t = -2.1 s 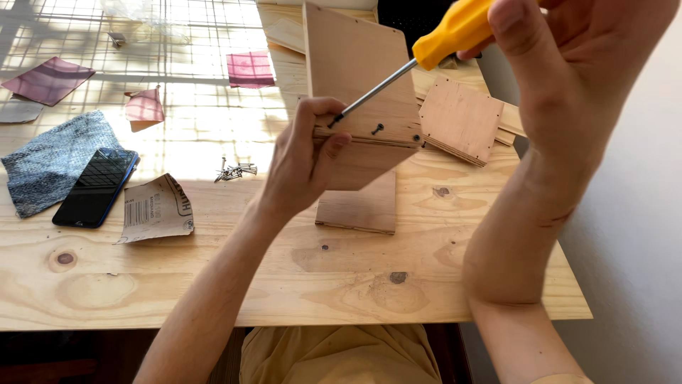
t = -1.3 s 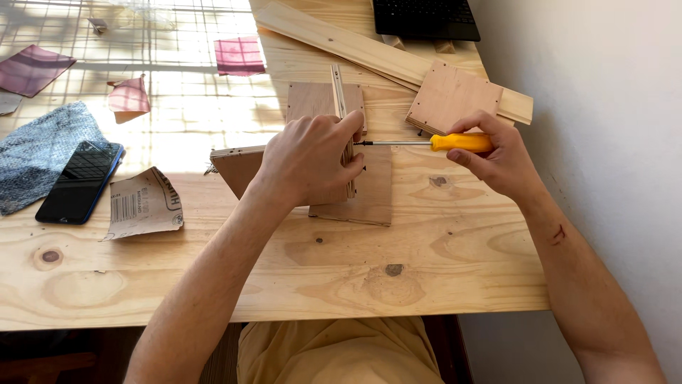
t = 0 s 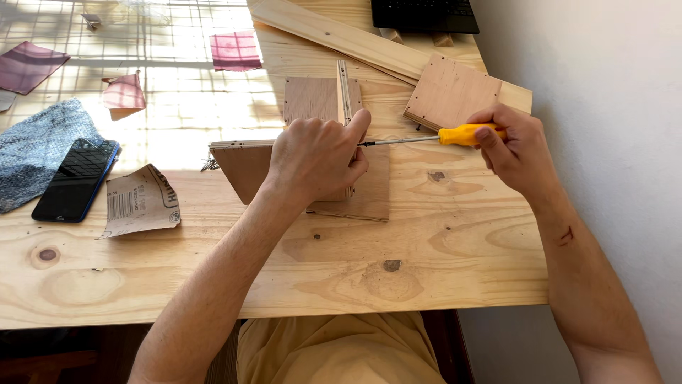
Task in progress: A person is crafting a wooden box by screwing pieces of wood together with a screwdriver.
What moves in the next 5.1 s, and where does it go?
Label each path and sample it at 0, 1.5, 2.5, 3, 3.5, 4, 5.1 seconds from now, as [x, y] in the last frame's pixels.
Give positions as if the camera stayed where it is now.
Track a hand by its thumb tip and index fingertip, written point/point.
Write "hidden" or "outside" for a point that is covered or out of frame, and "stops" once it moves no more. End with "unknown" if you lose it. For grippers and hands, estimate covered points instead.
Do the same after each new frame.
left hand: [350, 153]/[350, 140] [354, 160]/[356, 146] [354, 158]/[355, 146] [355, 160]/[357, 145] [356, 160]/[357, 146] [358, 161]/[360, 148] [353, 155]/[358, 125]
right hand: [474, 129]/[467, 117] [463, 141]/[471, 119] [458, 144]/[463, 124] [462, 141]/[472, 122] [477, 125]/[476, 118] [469, 127]/[461, 137] [455, 141]/[456, 119]

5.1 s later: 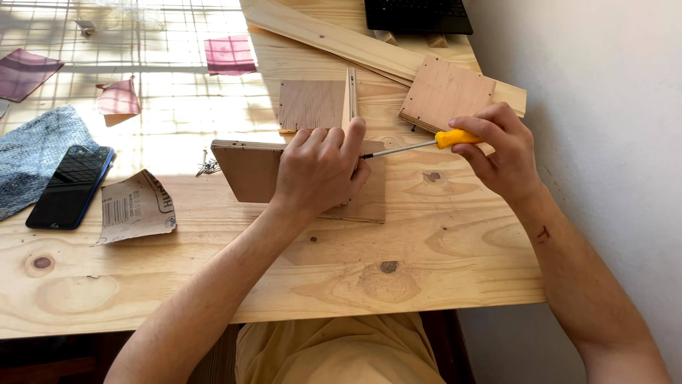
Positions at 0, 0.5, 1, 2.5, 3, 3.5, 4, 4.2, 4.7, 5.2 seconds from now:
right hand: [450, 140]/[452, 119] [457, 141]/[461, 123] [454, 135]/[454, 131] [457, 135]/[459, 155] [456, 142]/[452, 148] [461, 139]/[454, 151] [463, 141]/[476, 131] [458, 138]/[471, 116] [452, 150]/[458, 132] [450, 138]/[459, 113]

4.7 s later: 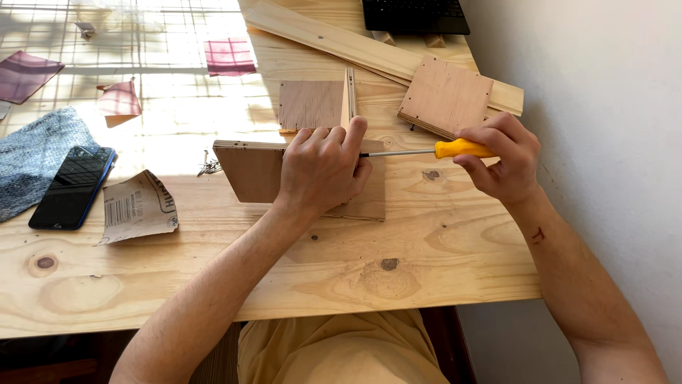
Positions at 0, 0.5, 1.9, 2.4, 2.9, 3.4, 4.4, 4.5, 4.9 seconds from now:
yellow-handled screwdriver: [445, 149] [440, 134] [440, 145] [437, 161] [440, 178] [440, 177] [439, 168] [436, 170] [424, 181]
L-shaped plywood box assembly: [307, 155] [307, 156] [307, 153] [309, 162] [306, 153] [306, 151] [308, 148] [307, 147] [301, 141]
left hand: [351, 156]/[354, 133] [353, 154]/[352, 133] [351, 154]/[353, 138] [361, 167]/[357, 139] [349, 185]/[335, 142] [352, 181]/[338, 140] [355, 181]/[337, 140] [354, 181]/[336, 140] [348, 177]/[328, 136]
right hand: [451, 150]/[457, 131] [448, 138]/[458, 113] [448, 139]/[446, 134] [439, 162]/[439, 146] [440, 180]/[442, 166] [439, 179]/[441, 165] [451, 174]/[457, 159] [456, 162]/[452, 158] [442, 178]/[439, 168]

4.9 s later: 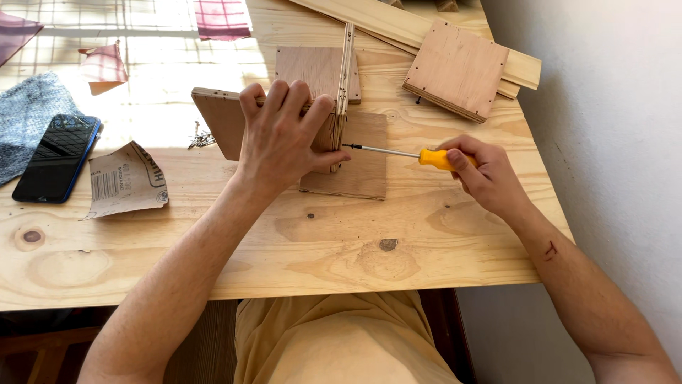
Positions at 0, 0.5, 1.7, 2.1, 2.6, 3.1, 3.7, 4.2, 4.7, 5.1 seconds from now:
right hand: [448, 155]/[445, 143] [452, 150]/[450, 132] [430, 166]/[432, 151] [424, 168]/[429, 157] [426, 167]/[431, 147] [424, 166]/[432, 149] [433, 155]/[435, 159] [430, 180]/[434, 152] [424, 158]/[424, 149] [427, 163]/[429, 149]

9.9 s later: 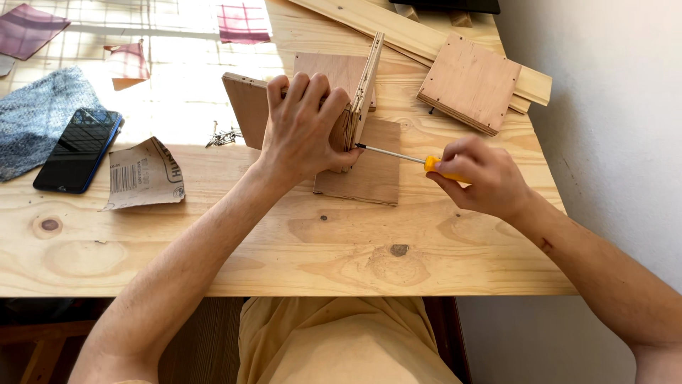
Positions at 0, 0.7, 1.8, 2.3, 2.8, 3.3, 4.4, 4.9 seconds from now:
right hand: [431, 168]/[436, 165] [430, 174]/[439, 162] [434, 175]/[433, 170] [431, 172]/[429, 168] [435, 173]/[431, 165] [442, 162]/[442, 141] [450, 165]/[453, 146] [445, 173]/[445, 156]

